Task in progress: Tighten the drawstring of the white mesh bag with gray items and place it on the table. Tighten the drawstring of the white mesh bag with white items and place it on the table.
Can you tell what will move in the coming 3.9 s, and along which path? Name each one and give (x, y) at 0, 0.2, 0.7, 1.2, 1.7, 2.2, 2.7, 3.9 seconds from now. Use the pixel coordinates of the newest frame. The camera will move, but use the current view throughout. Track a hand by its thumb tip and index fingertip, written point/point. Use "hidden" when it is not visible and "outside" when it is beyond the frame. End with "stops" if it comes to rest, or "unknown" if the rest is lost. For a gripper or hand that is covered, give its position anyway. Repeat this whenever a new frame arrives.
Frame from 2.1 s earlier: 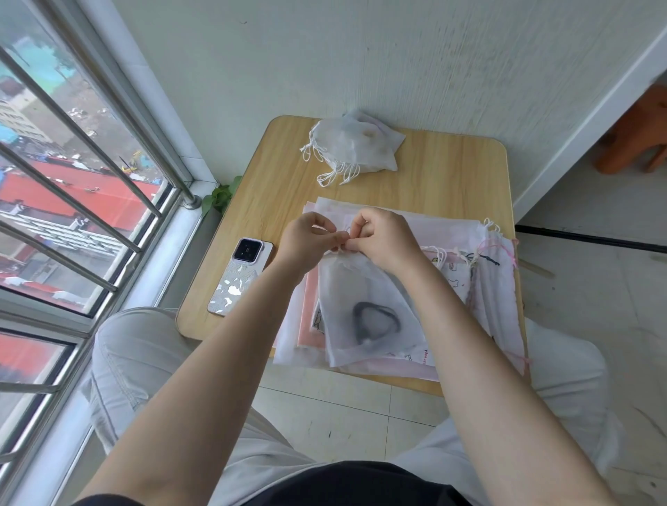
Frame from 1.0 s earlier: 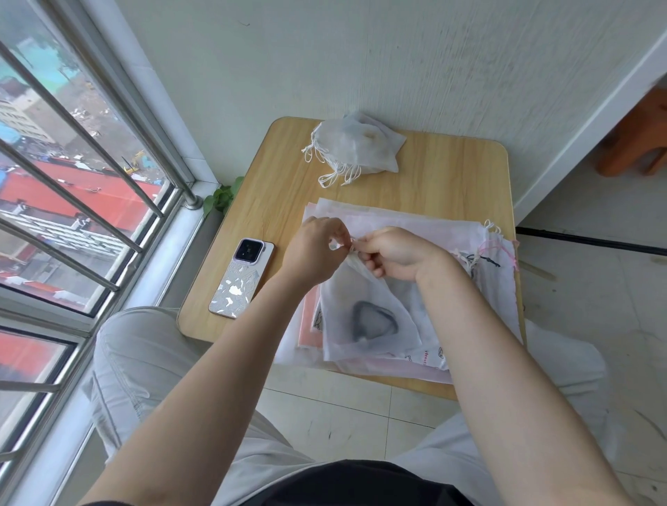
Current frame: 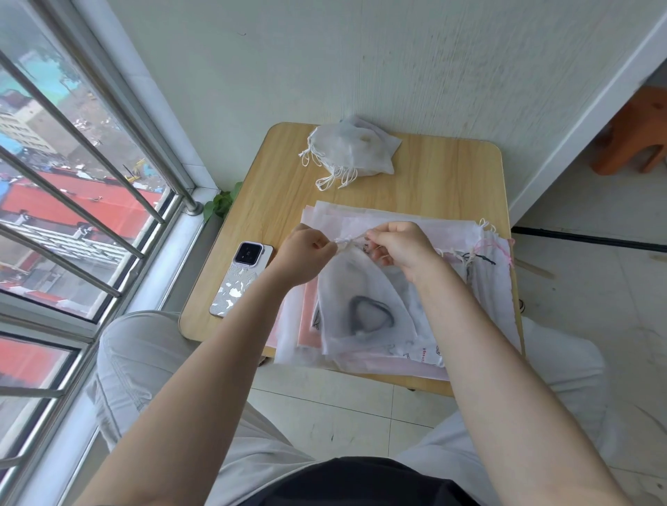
white mesh bag with gray items: (361, 303) (363, 298) (361, 281) (344, 120) (342, 129) (351, 139) stops
white mesh bag with white items: hidden (388, 342) (388, 342) (388, 342) (388, 342) (373, 316) (365, 309) (343, 314)
left hand: (332, 244)/(327, 255) (329, 251)/(322, 255) (348, 225)/(343, 228) (320, 138)/(320, 146) (317, 149)/(309, 160) (369, 250)/(351, 259) (352, 259)/(339, 267) (279, 218)/(288, 222)
right hand: (368, 235)/(369, 238) (380, 235)/(377, 237) (356, 206)/(363, 212) (357, 132)/(357, 122) (349, 158)/(357, 141) (366, 265)/(371, 265) (371, 252)/(366, 247) (361, 227)/(381, 240)

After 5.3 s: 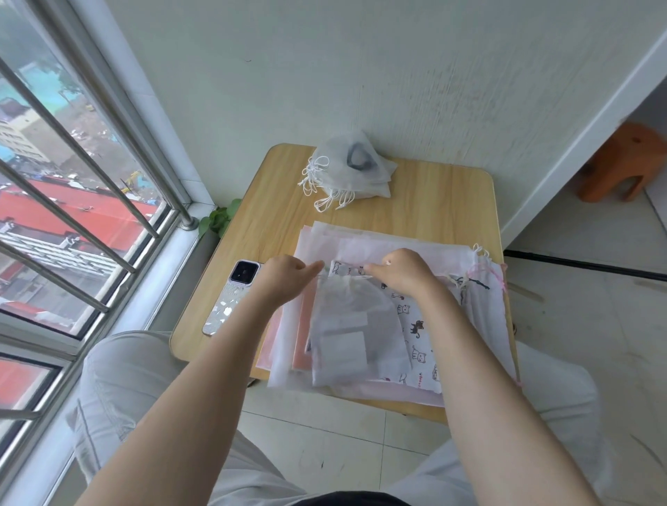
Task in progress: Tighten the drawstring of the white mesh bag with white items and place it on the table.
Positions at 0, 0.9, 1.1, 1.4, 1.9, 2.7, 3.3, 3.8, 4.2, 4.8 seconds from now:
white mesh bag with white items: (354, 330) (357, 342) (343, 336) (339, 351) (346, 336) (352, 330) (350, 328) (354, 324) (354, 332) (351, 336)
left hand: (319, 260)/(294, 280) (348, 273)/(339, 288) (348, 257)/(352, 266) (357, 274)/(357, 290) (353, 252)/(350, 269) (342, 261)/(345, 253) (347, 262)/(343, 260) (326, 257)/(328, 264) (317, 266)/(320, 273) (336, 264)/(338, 272)
right hand: (366, 265)/(395, 271) (349, 279)/(363, 287) (351, 271)/(356, 280) (360, 225)/(353, 230) (356, 245)/(363, 265) (355, 260)/(343, 261) (364, 243)/(377, 254) (378, 231)/(395, 244) (362, 274)/(375, 273) (344, 285)/(353, 278)

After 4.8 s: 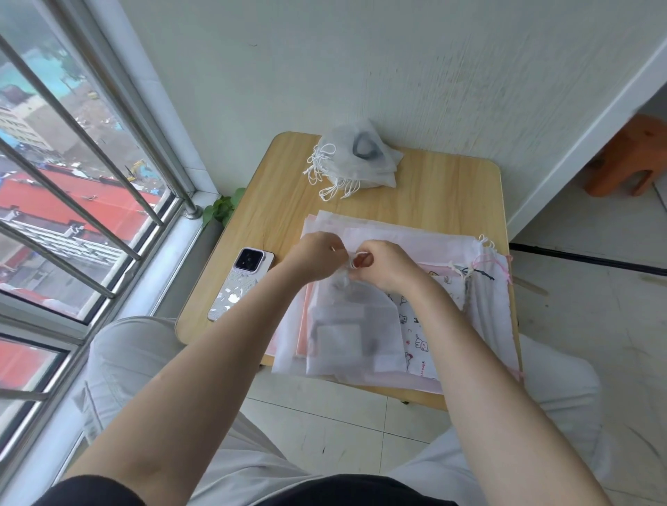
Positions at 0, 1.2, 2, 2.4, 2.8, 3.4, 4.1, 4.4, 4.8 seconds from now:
white mesh bag with white items: (354, 326) (347, 331) (351, 327) (355, 329) (360, 334) (361, 332) (360, 330) (344, 331) (336, 325)
left hand: (341, 253)/(342, 261) (353, 264)/(350, 276) (339, 256)/(337, 268) (347, 262)/(341, 258) (349, 265)/(344, 268) (352, 267)/(337, 272) (347, 264)/(345, 262) (353, 262)/(344, 256) (352, 257)/(347, 258)
right hand: (348, 274)/(357, 267) (359, 221)/(354, 211) (365, 256)/(363, 259) (348, 272)/(354, 260) (355, 273)/(357, 264) (355, 263)/(352, 260) (354, 264)/(356, 272) (363, 264)/(363, 270) (356, 262)/(353, 265)

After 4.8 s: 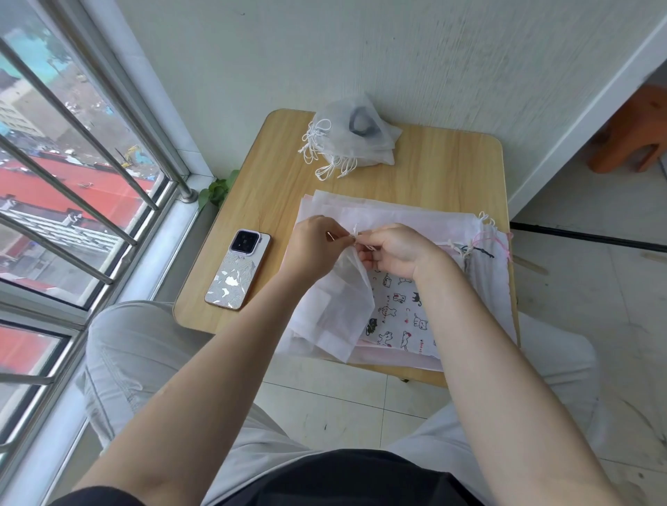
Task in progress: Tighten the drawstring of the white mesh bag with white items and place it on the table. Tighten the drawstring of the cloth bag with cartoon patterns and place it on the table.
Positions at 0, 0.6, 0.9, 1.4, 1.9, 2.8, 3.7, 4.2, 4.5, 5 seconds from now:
white mesh bag with white items: (333, 305) (329, 295) (335, 282) (355, 101) (347, 114) (354, 124) stops
cloth bag with cartoon cat patterns: (397, 305) (397, 305) (397, 305) (397, 305) (397, 305) (376, 290) (338, 272) stops
left hand: (349, 236)/(344, 237) (335, 230)/(316, 246) (362, 245)/(359, 220) (335, 119)/(328, 135) (332, 135)/(329, 150) (344, 257)/(332, 250) (320, 192)/(321, 216) (277, 200)/(298, 212) (268, 207)/(288, 217) (250, 224)/(275, 226)
right hand: (353, 242)/(350, 244) (379, 225)/(377, 229) (368, 204)/(366, 205) (370, 116)/(366, 100) (354, 151)/(359, 126) (401, 235)/(379, 236) (336, 214)/(336, 214) (365, 219)/(383, 236) (364, 237)/(362, 232) (410, 211)/(406, 214)

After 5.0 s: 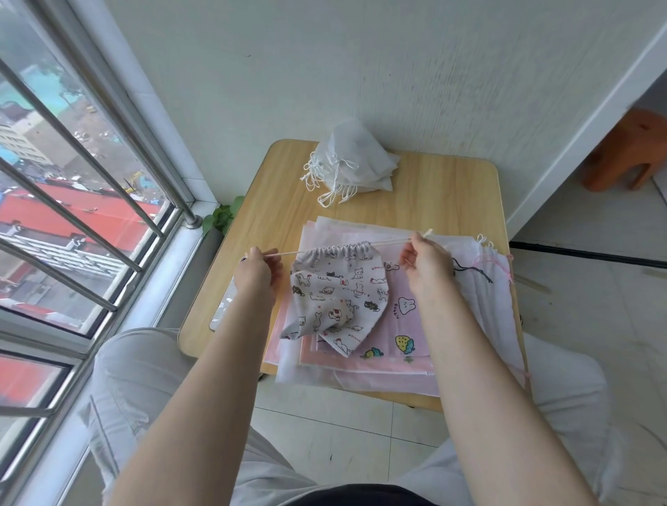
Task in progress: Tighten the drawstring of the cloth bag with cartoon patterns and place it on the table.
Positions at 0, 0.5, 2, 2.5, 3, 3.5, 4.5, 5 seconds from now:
cloth bag with cartoon cat patterns: (338, 296) (335, 304) (343, 306) stops
left hand: (255, 251)/(279, 252) (274, 225)/(276, 250) (340, 251)/(338, 257) (347, 244)/(349, 254) (362, 258)/(353, 273) (348, 247)/(350, 262) (341, 255)/(344, 249) (343, 244)/(339, 245)
right hand: (410, 236)/(406, 239) (408, 232)/(401, 240) (354, 261)/(374, 261) (356, 218)/(354, 227) (344, 216)/(339, 216) (354, 240)/(356, 251) (346, 256)/(343, 256) (345, 256)/(343, 251)

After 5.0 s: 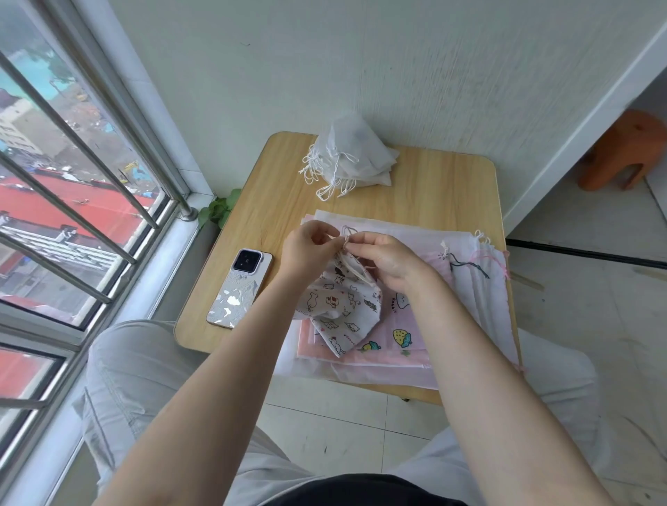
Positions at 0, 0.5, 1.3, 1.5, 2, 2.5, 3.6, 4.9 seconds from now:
left hand: (343, 237)/(339, 238) (340, 232)/(339, 237) (331, 239)/(329, 244) (323, 238)/(322, 243) (288, 237)/(280, 218) (326, 228)/(328, 230) (339, 231)/(345, 234) (339, 228)/(341, 248)
right hand: (344, 250)/(342, 245) (346, 251)/(348, 248) (381, 215)/(371, 211) (380, 226)/(370, 224) (353, 252)/(360, 248) (344, 242)/(360, 251) (342, 244)/(353, 255) (359, 236)/(355, 235)

